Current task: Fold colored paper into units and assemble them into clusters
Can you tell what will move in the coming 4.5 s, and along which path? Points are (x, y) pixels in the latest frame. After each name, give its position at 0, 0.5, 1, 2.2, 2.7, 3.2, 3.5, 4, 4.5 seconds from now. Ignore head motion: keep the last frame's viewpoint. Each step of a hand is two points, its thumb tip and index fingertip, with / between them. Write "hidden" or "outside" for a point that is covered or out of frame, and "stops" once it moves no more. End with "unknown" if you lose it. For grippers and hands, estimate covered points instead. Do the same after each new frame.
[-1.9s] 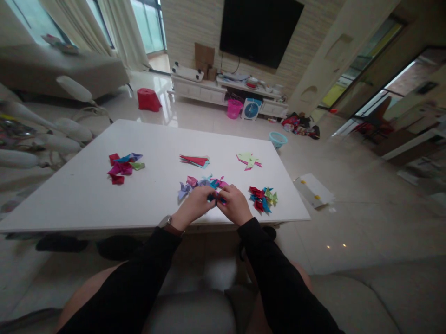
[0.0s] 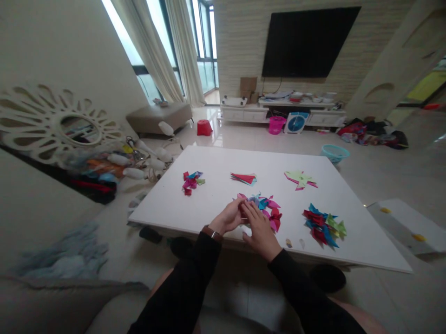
light green folded paper unit: (201, 182) (201, 182) (201, 182) hidden (264, 194) (275, 194) (270, 196) stops
left hand: (249, 200)/(251, 204) (264, 215)/(260, 212) (261, 211)/(256, 212) (215, 187)/(214, 187) (260, 215)/(274, 206) (264, 212)/(276, 210) (262, 204)/(264, 204) (266, 202)/(266, 201) (268, 200)/(268, 198)
right hand: (248, 230)/(241, 205) (247, 237)/(244, 208) (243, 234)/(242, 206) (246, 255)/(240, 240) (276, 201)/(270, 204) (276, 196)/(278, 196) (271, 198)/(272, 197) stops

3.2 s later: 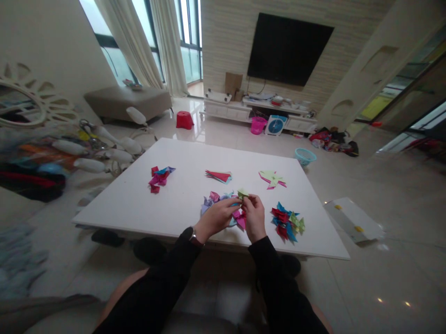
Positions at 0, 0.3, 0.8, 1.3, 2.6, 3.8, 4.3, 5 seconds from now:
light green folded paper unit: (242, 195) (237, 197) (234, 198) (235, 197) (232, 198) (237, 200) (238, 205) (238, 208)
left hand: (232, 213)/(243, 211) (229, 206)/(231, 205) (234, 203)/(235, 202) (236, 201)/(237, 199) (235, 203)/(235, 202) (238, 204)/(235, 203) (233, 207)/(237, 209) (235, 211)/(237, 209)
right hand: (244, 197)/(246, 197) (239, 199)/(241, 198) (236, 201)/(241, 200) (238, 202)/(243, 198) (235, 206)/(235, 201) (238, 205)/(241, 201) (238, 208)/(238, 201) (240, 212)/(237, 210)

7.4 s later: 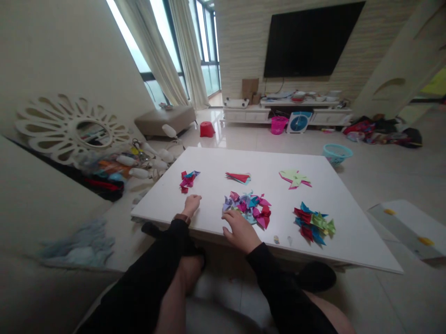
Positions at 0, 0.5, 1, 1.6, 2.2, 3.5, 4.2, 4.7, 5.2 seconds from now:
red folded paper unit: (184, 190) (185, 187) (238, 192) (251, 196) (248, 195) (250, 197) (249, 199) (248, 201) (271, 201)
left hand: (202, 197)/(201, 197) (194, 194)/(193, 194) (236, 198)/(235, 198) (250, 203)/(250, 193) (243, 202)/(246, 199) (248, 200)/(249, 201) (247, 196)/(248, 195) (250, 200)/(248, 199) (251, 201)/(252, 202)
right hand: (224, 228)/(220, 221) (234, 229)/(230, 226) (252, 202)/(251, 204) (253, 197)/(260, 197) (249, 198)/(256, 191) (252, 200)/(251, 196) (253, 200)/(252, 196) (250, 206)/(247, 206) (277, 203)/(276, 206)

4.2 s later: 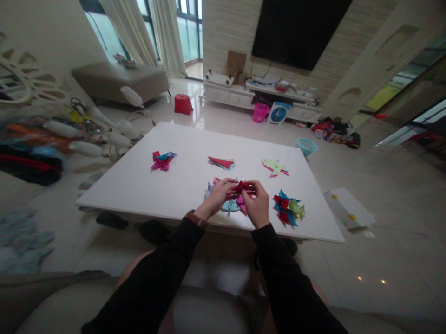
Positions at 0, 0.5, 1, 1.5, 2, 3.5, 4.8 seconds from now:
red folded paper unit: (241, 187) (239, 190) (262, 190) hidden hidden hidden hidden
magenta folded paper unit: (163, 165) (163, 165) (163, 165) (163, 165) (163, 165) hidden (235, 189)
left hand: (238, 184)/(237, 183) (240, 188)/(237, 187) (240, 189)/(240, 191) (234, 189)/(236, 189) (232, 188)/(234, 189) (193, 165)/(197, 170) (233, 192)/(233, 188)
right hand: (244, 189)/(243, 184) (239, 195)/(236, 194) (266, 192)/(264, 194) unknown

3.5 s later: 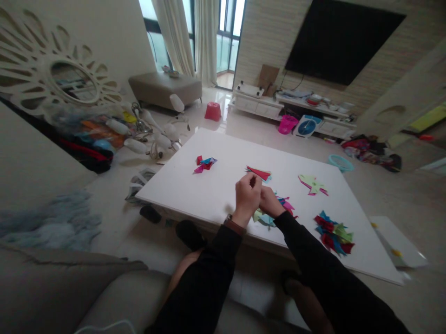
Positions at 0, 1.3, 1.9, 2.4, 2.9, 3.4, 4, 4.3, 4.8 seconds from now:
left hand: (258, 178)/(262, 183) (288, 208)/(286, 203) (293, 207)/(287, 204) (295, 208)/(289, 205) (301, 207)/(290, 201) (301, 206)/(290, 202) (298, 205)/(289, 202) (299, 205)/(289, 202) (301, 208)/(289, 202)
right hand: (248, 192)/(246, 192) (291, 211)/(292, 209) (297, 208)/(295, 209) stops

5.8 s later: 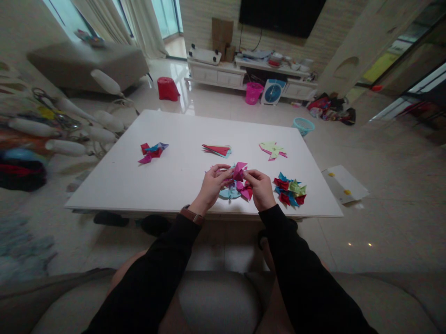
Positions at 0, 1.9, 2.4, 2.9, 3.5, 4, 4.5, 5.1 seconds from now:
purple folded paper unit: (164, 146) (164, 146) (164, 146) hidden hidden (254, 190) (248, 191) (292, 185)
left hand: (234, 170)/(229, 168) (208, 169)/(209, 167) (169, 160)/(165, 155) unknown
right hand: (242, 172)/(243, 174) (229, 202)/(228, 201) (225, 225)/(224, 222) (219, 234)/(220, 230) (267, 184)/(264, 186) (252, 193)/(253, 192) (248, 194)/(247, 195) (290, 190)/(289, 190)

